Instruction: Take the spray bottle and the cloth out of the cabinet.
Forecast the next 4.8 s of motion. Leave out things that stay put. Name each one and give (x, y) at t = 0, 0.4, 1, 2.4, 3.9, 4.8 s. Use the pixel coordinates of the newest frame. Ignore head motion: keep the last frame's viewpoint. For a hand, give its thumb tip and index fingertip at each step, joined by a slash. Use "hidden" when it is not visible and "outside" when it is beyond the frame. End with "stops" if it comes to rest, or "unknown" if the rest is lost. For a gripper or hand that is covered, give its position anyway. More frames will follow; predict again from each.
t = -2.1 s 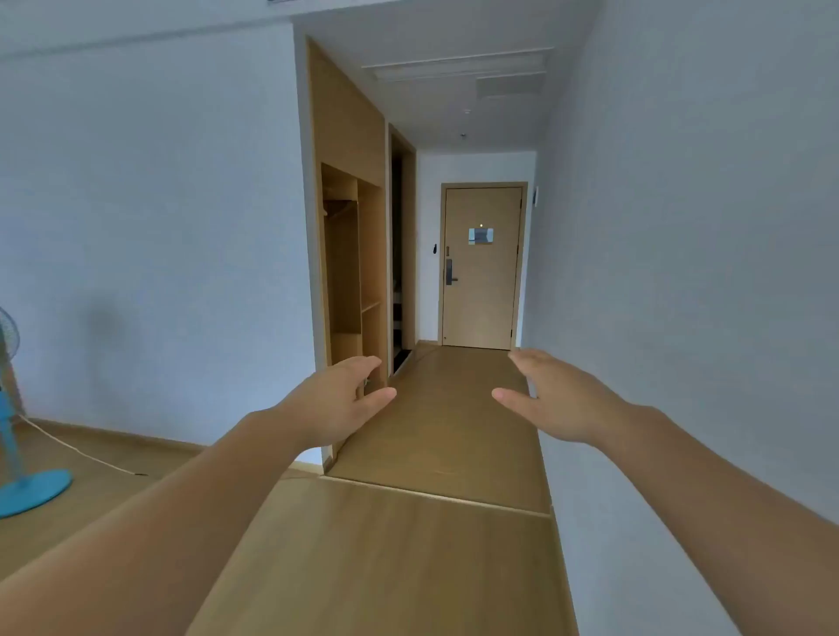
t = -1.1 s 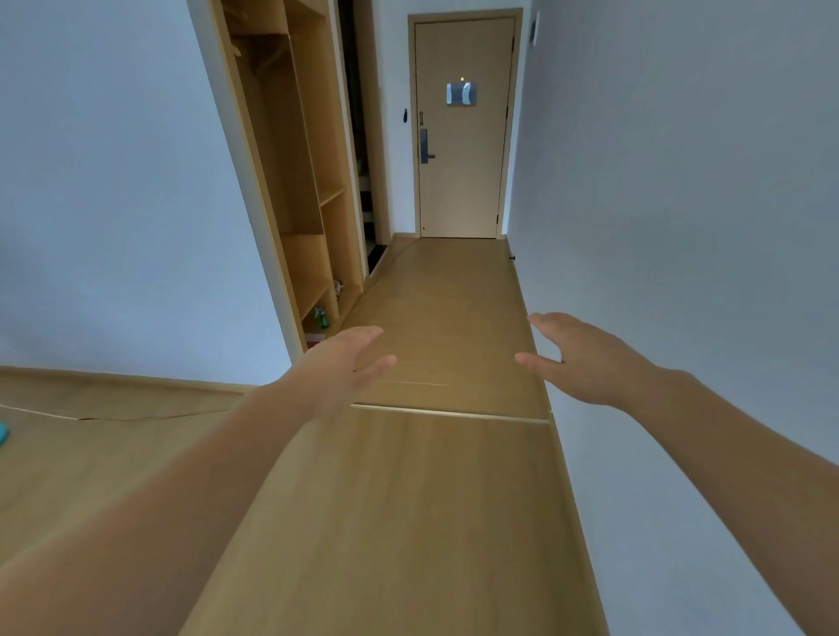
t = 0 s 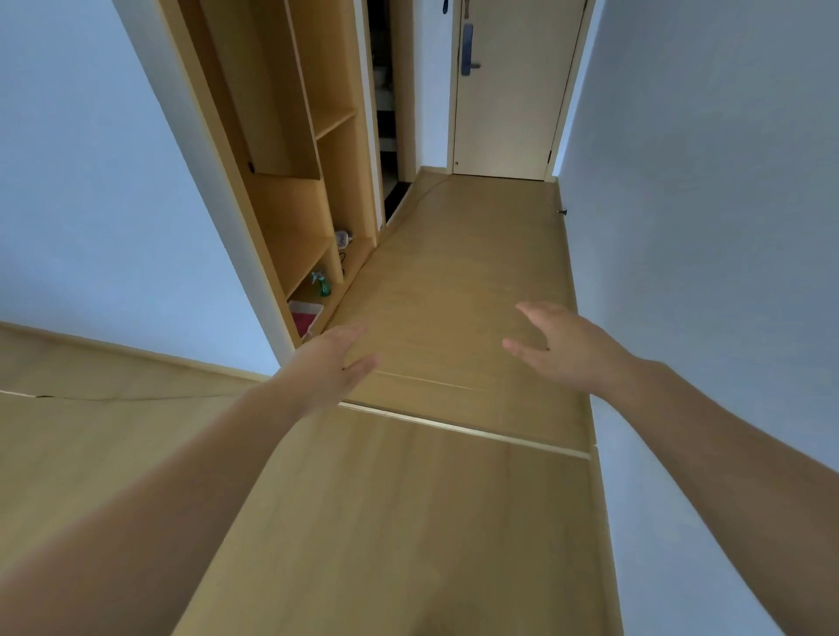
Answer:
left hand: (378, 353)/(368, 322) (393, 297)/(387, 275) (449, 242)/(437, 233) (372, 160)/(359, 160) (282, 160)/(266, 159) (321, 259)/(313, 263)
right hand: (504, 338)/(519, 298) (492, 283)/(503, 260) (524, 217)/(518, 206) (405, 148)/(397, 143) (294, 148)/(282, 145) (327, 244)/(320, 246)

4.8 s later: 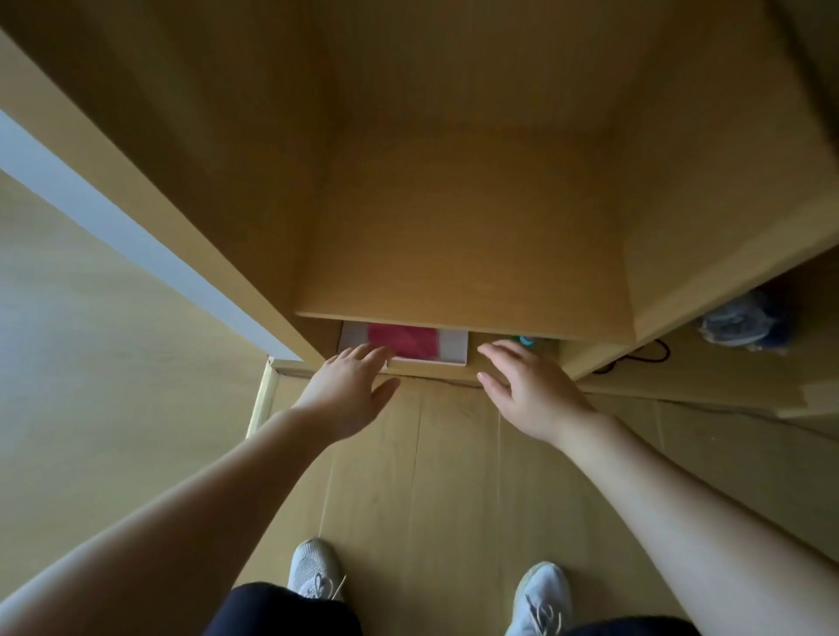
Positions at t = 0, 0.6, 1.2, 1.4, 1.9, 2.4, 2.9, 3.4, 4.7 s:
teal spray bottle: (527, 341) (527, 341) (518, 348) (515, 349) (466, 379) (421, 386) (376, 393) (357, 400) (368, 403)
pink cloth: (402, 341) (402, 341) (402, 341) (402, 341) (402, 341) (402, 341) (402, 341) (396, 339) (385, 365)
left hand: (397, 379)/(393, 352) (416, 366)/(416, 344) (434, 365)/(435, 342) (434, 366)/(433, 342) (445, 384)/(444, 346) (426, 385)/(424, 370) (386, 383)/(378, 371) (363, 389)/(360, 378) (372, 400)/(371, 387)
right hand: (481, 373)/(481, 346) (474, 373)/(477, 351) (519, 347)/(530, 320) (525, 341)/(529, 323) (476, 376)/(469, 361) (432, 382)/(423, 370) (427, 353)/(423, 343) (402, 340)/(404, 324) (398, 339)/(401, 344)

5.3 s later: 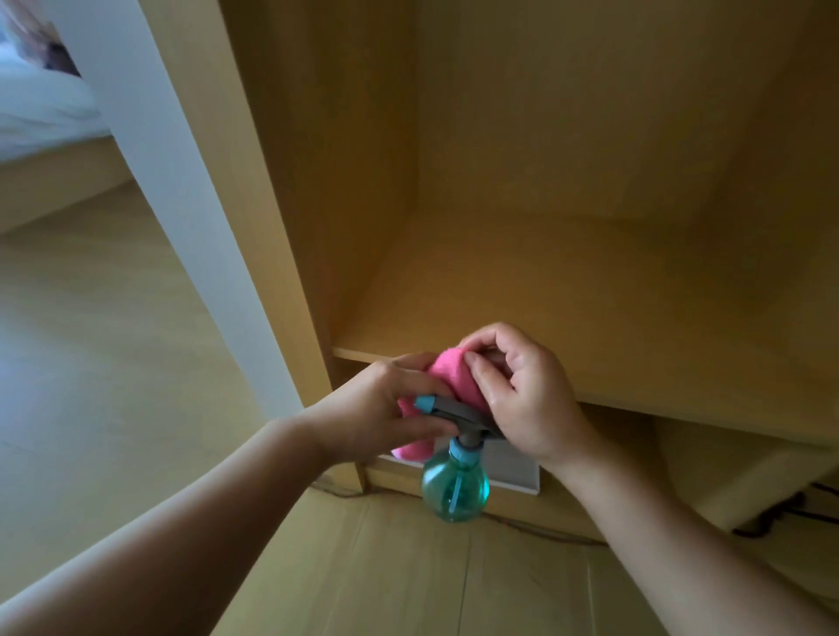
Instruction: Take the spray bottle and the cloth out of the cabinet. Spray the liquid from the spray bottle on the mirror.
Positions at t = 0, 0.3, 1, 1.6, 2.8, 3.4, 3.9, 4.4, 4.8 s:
teal spray bottle: (458, 466) (508, 320) hidden hidden hidden hidden hidden hidden hidden
pink cloth: (443, 387) (482, 238) hidden hidden hidden hidden hidden hidden hidden
left hand: (454, 426)/(471, 406) (509, 270)/(516, 252) unknown
right hand: (467, 354)/(458, 355) (526, 191)/(513, 177) unknown

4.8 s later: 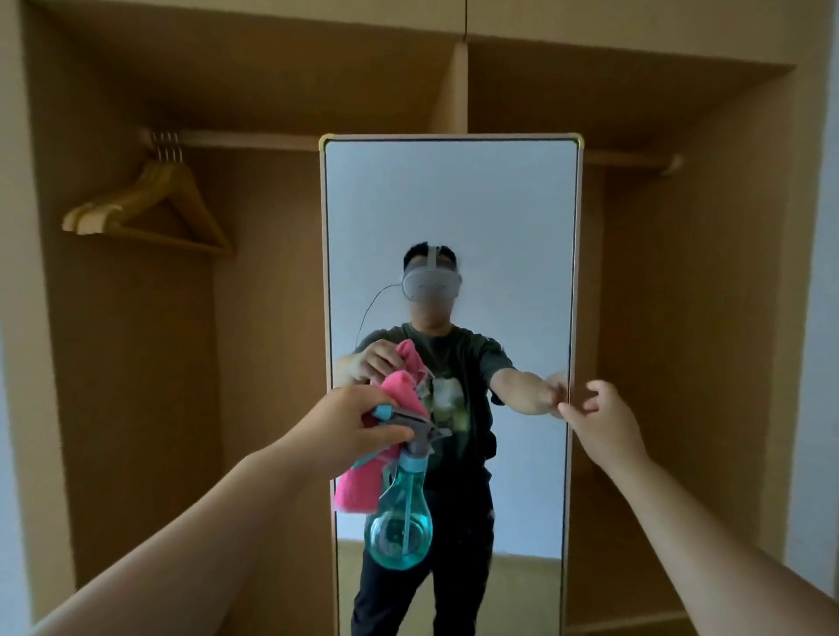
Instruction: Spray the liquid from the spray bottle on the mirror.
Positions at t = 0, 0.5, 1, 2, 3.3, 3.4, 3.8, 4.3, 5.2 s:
teal spray bottle: (404, 500) (379, 522) (406, 532) (431, 351) (577, 374) (588, 382) (603, 408) (605, 568) (556, 549)
pink cloth: (378, 443) (353, 451) (334, 459) (293, 388) (349, 404) (351, 408) (350, 427) (341, 505) (324, 507)
framed rectangular mirror: (452, 413) (442, 431) stops
left hand: (407, 433)/(398, 431) (380, 433)/(377, 431) (359, 449)/(359, 441) (299, 365)/(312, 365) (356, 388)/(369, 390) (356, 394)/(369, 395) (351, 412)/(368, 410) (339, 498)/(357, 491) (324, 493)/(342, 484)
right hand: (562, 401)/(581, 386) (370, 479)/(372, 443) (374, 450)/(379, 413) (417, 295)/(410, 279) (556, 303)/(559, 286) (566, 310)/(569, 296) (587, 336)/(592, 314) (569, 487)/(571, 450) (528, 484)/(524, 469)

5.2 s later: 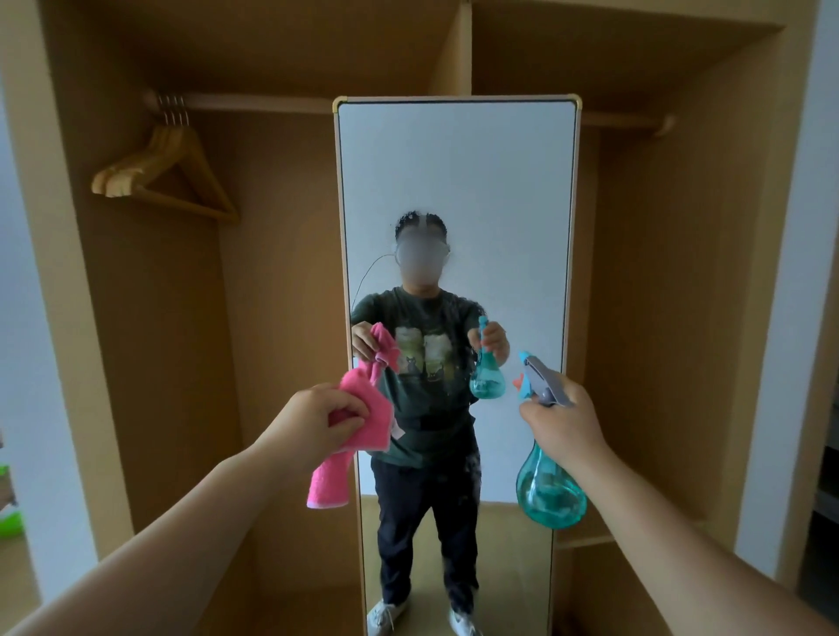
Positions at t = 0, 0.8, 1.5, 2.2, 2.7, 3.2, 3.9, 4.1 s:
teal spray bottle: (551, 456) (498, 438) (461, 480) (459, 556) (491, 568) (536, 569) (585, 573) (595, 580)
pink cloth: (355, 430) (323, 434) (285, 463) (287, 546) (310, 551) (337, 554) (358, 548) (367, 545)
left hand: (355, 420)/(369, 412) (323, 423)/(337, 417) (284, 455)/(301, 446) (286, 534)/(301, 524) (304, 536)/(299, 509) (319, 516)/(347, 503) (353, 554)/(369, 504) (359, 550)/(373, 509)
right hand: (527, 408)/(524, 395) (475, 393)/(463, 377) (437, 435)/(430, 427) (430, 502)/(418, 487) (461, 516)/(450, 500) (504, 514)/(495, 506) (557, 511)/(551, 478) (568, 517)/(558, 491)

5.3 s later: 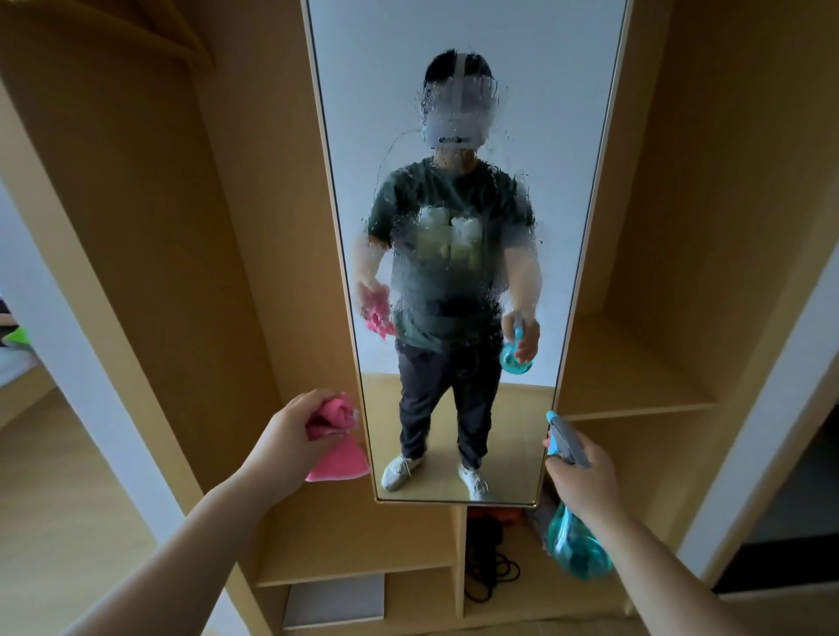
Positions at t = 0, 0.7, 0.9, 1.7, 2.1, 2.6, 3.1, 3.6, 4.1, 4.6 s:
teal spray bottle: (575, 514) (535, 532) (517, 530) (462, 539) (452, 546) (458, 581) (468, 593) (505, 607) (553, 613) (594, 618)
pink cloth: (337, 439) (317, 453) (296, 459) (277, 491) (275, 504) (290, 526) (299, 532) (328, 528) (372, 512) (414, 500)
left hand: (340, 435)/(347, 398) (322, 449)/(330, 414) (304, 455)/(309, 418) (282, 483)/(292, 447) (279, 498)/(290, 462) (291, 525)/(304, 488) (302, 530)/(316, 492) (330, 521)/(346, 488) (371, 511)/(393, 478) (412, 499)/(435, 469)
right hand: (555, 463)/(545, 435) (509, 479)/(495, 451) (488, 476)/(478, 461) (432, 489)/(416, 469) (424, 495)/(408, 468) (429, 531)/(415, 507) (439, 541)/(424, 516) (476, 549)/(461, 531) (522, 553)/(509, 530) (559, 551)/(550, 541)

